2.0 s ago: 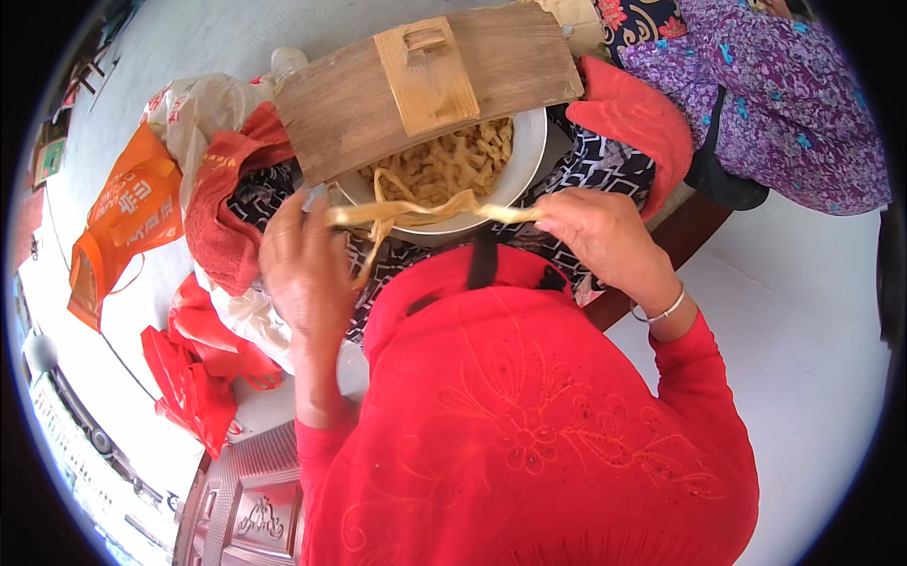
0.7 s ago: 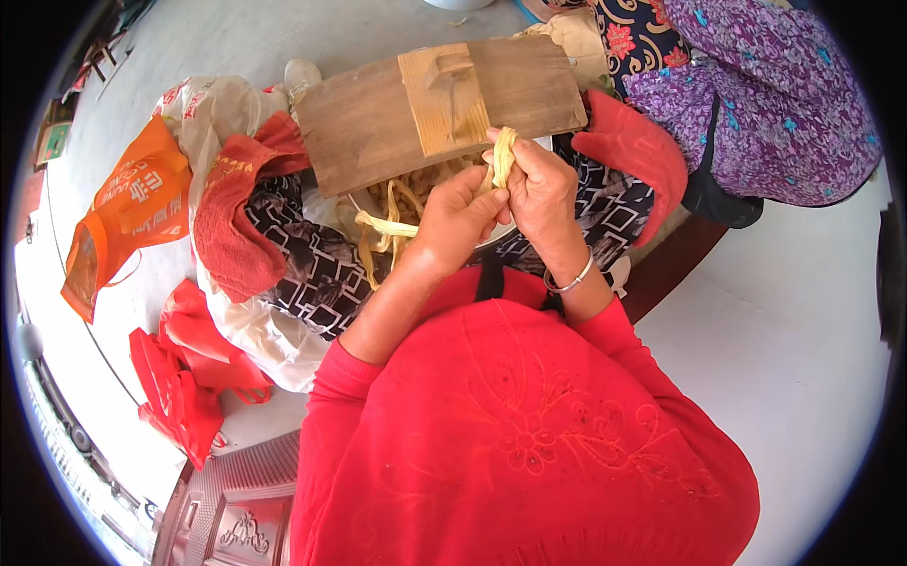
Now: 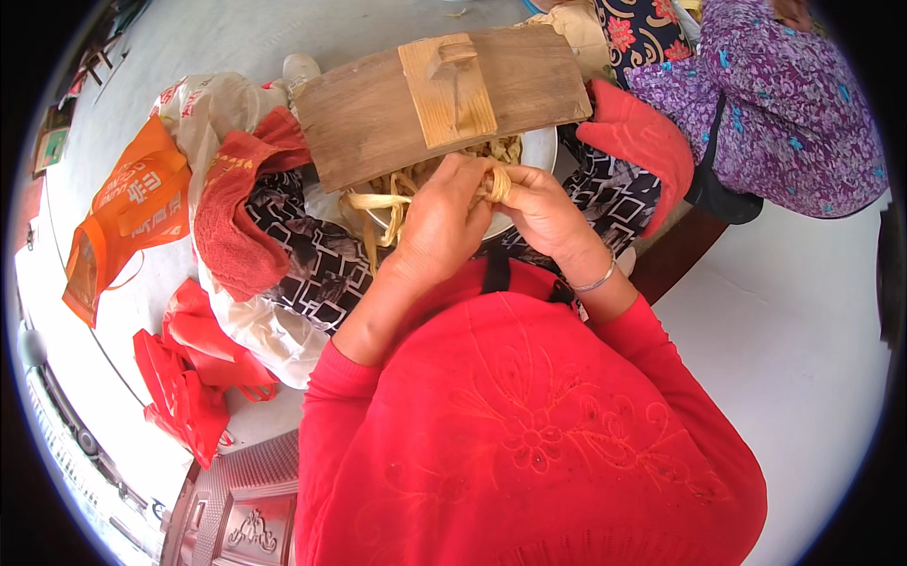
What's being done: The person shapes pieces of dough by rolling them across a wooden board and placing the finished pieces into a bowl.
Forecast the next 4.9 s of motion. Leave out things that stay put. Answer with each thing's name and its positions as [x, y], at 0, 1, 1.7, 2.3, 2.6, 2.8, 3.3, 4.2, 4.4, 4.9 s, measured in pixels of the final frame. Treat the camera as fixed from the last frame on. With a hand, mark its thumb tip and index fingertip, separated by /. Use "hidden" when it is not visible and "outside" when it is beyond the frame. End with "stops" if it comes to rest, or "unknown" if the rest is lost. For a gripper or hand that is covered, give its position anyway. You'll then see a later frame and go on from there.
long pale yellow dough strip: [493, 185] [457, 158] [482, 171] [483, 167] [462, 125] [451, 111] [393, 211] [512, 234] [515, 238] [501, 220]
left hand: [490, 194]/[492, 163] [422, 172]/[424, 172] [468, 188]/[462, 187] [467, 173]/[466, 173] [438, 132]/[438, 134] [427, 115]/[425, 117] [467, 155]/[473, 172] [519, 257]/[521, 248] [516, 262]/[518, 271] [478, 224]/[494, 201]
right hand: [493, 178]/[474, 181] [518, 161]/[522, 164] [493, 165]/[482, 152] [505, 155]/[496, 153] [489, 117]/[482, 115] [482, 108]/[477, 107] [469, 147]/[478, 140] [514, 242]/[503, 213] [515, 241]/[507, 215] [497, 215]/[481, 235]

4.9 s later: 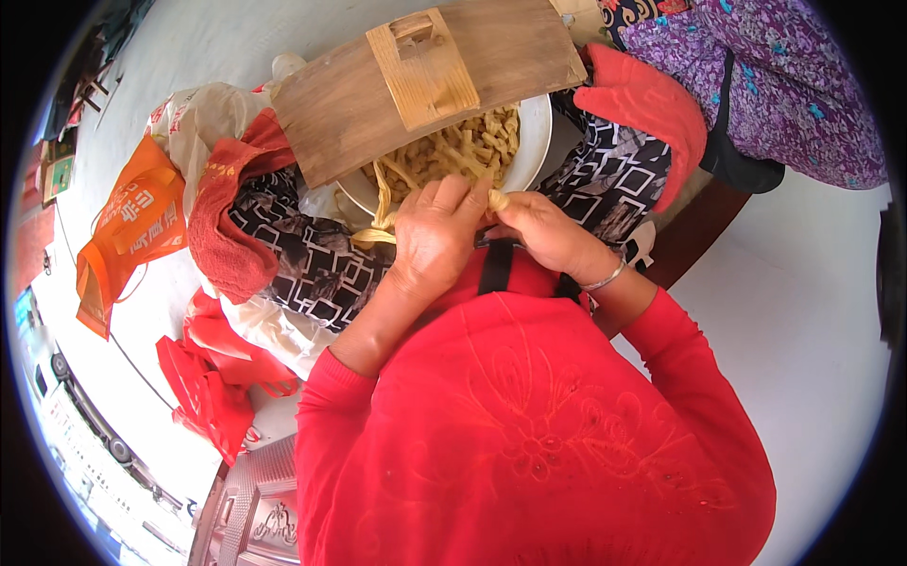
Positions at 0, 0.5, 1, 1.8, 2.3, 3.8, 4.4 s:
long pale yellow dough strip: [495, 201] [488, 163] [485, 182] [466, 129] [439, 97] [450, 169] [480, 181]
left hand: [469, 207]/[484, 181] [487, 175]/[480, 169] [467, 209]/[480, 222] [426, 140]/[432, 158] [401, 95]/[397, 96] [445, 176]/[454, 191] [477, 192]/[469, 202]
right hand: [490, 196]/[476, 218] [492, 183]/[485, 176] [506, 146]/[493, 139] [511, 121]/[513, 142] [488, 102]/[496, 111] [482, 152]/[480, 157] [477, 169]/[503, 174]

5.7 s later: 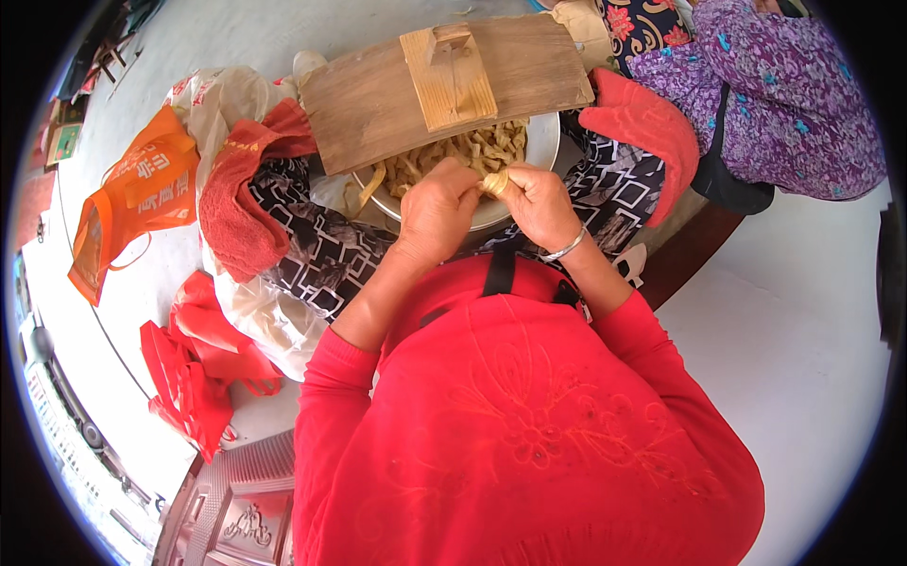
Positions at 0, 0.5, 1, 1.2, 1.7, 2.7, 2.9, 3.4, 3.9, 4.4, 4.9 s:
long pale yellow dough strip: [492, 184] [481, 176] [477, 179] [480, 172] [469, 118] [498, 162] [478, 192] [503, 145] [497, 185] [488, 175] [488, 175]
left hand: [477, 195]/[478, 189] [485, 181]/[486, 159] [460, 200]/[460, 201] [462, 188]/[455, 183] [438, 131]/[445, 132] [483, 164]/[492, 167] [463, 140]/[465, 152] [507, 169]/[510, 165] [484, 194]/[489, 171] [473, 174]/[479, 182] [467, 186]/[466, 179]
right hand: [492, 181]/[499, 189] [484, 177]/[474, 174] [510, 149]/[505, 133] [502, 157]/[502, 148] [514, 125]/[528, 134] [500, 123]/[521, 133] [505, 209]/[504, 218] [501, 144]/[491, 125] [494, 178]/[477, 189] [505, 162]/[504, 158] [504, 179]/[511, 180]

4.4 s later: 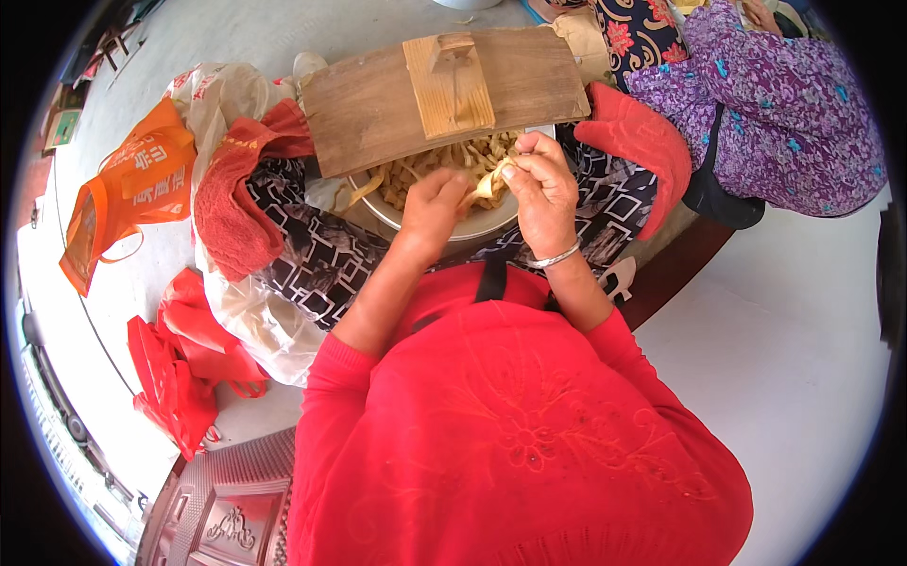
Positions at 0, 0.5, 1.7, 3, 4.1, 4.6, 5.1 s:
long pale yellow dough strip: [485, 185] [486, 185] [414, 119] [483, 177] [477, 186] [489, 182] [468, 137]
left hand: [470, 183]/[475, 192] [464, 195]/[464, 188] [404, 124]/[397, 123] [478, 195]/[477, 198] [461, 206]/[457, 200] [480, 193]/[471, 194] [439, 141]/[445, 139]
right hand: [502, 173]/[501, 169] [501, 189]/[507, 190] [501, 145]/[513, 131] [493, 173]/[495, 168] [493, 185]/[491, 161] [498, 181]/[492, 179] [501, 128]/[490, 126]

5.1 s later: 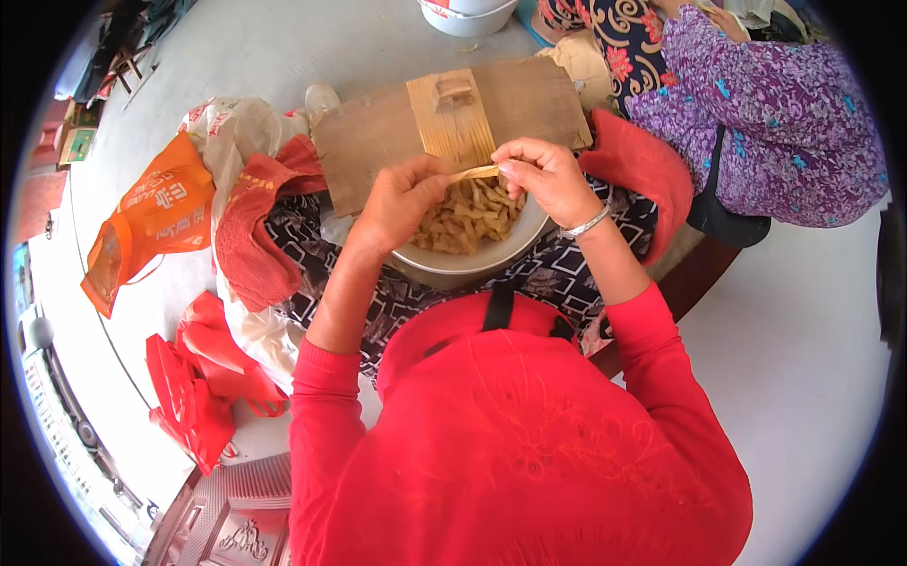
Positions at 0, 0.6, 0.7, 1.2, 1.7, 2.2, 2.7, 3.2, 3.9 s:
long pale yellow dough strip: [472, 174] [425, 145] [445, 165] [489, 210] [485, 250] [500, 193] [496, 224] [492, 225] [493, 233]
left hand: [445, 179]/[451, 177] [417, 144]/[411, 145] [426, 165]/[422, 165] [470, 208]/[473, 193] [471, 187]/[460, 200] [506, 216]/[507, 216] [492, 238]/[495, 211] [476, 245]/[483, 248] [471, 238]/[468, 258]
right hand: [503, 165]/[493, 163] [498, 154]/[496, 151] [493, 163]/[493, 153] [528, 184]/[517, 144] [508, 267]/[502, 282] [497, 187]/[493, 173] [494, 222]/[479, 224] [513, 197]/[508, 187] [518, 223]/[513, 211]

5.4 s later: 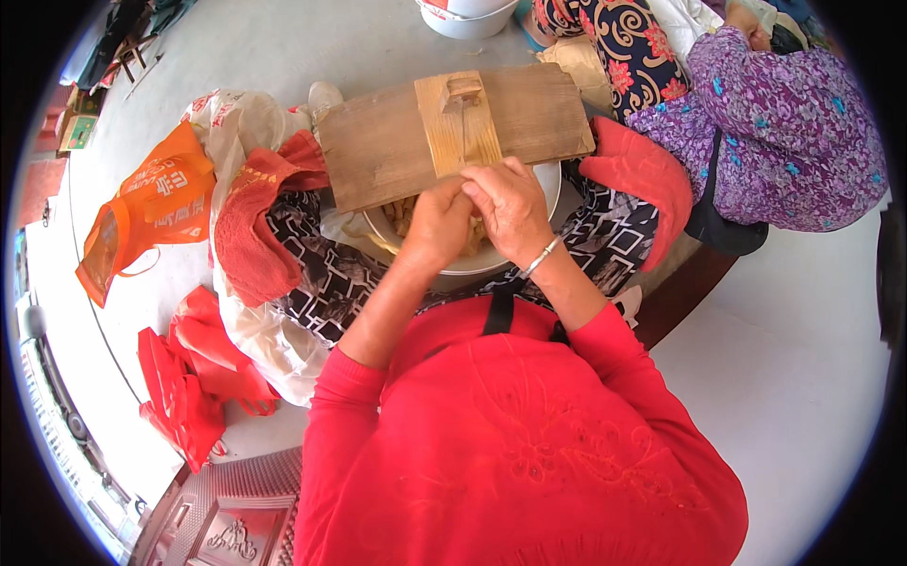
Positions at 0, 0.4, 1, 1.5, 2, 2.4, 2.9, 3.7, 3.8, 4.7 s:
long pale yellow dough strip: [385, 241] [477, 271] [485, 253] [481, 239] [475, 243] [493, 229] [471, 144] [482, 240] [481, 266] [484, 229]
left hand: [473, 184]/[481, 199] [475, 202]/[476, 224] [471, 262]/[475, 248] [485, 245]/[484, 228] [458, 258]/[459, 262] [472, 238]/[466, 247] [438, 149]/[440, 152] [468, 208]/[462, 208] [469, 204]/[464, 218] [492, 253]/[496, 264]
right hand: [466, 184]/[472, 177] [471, 282]/[452, 292] [481, 250]/[490, 259] [480, 248]/[472, 248] [549, 163]/[537, 156] [518, 226]/[532, 233] [512, 145]/[522, 158] [491, 224]/[504, 235] [477, 281]/[478, 293] [482, 224]/[465, 207]

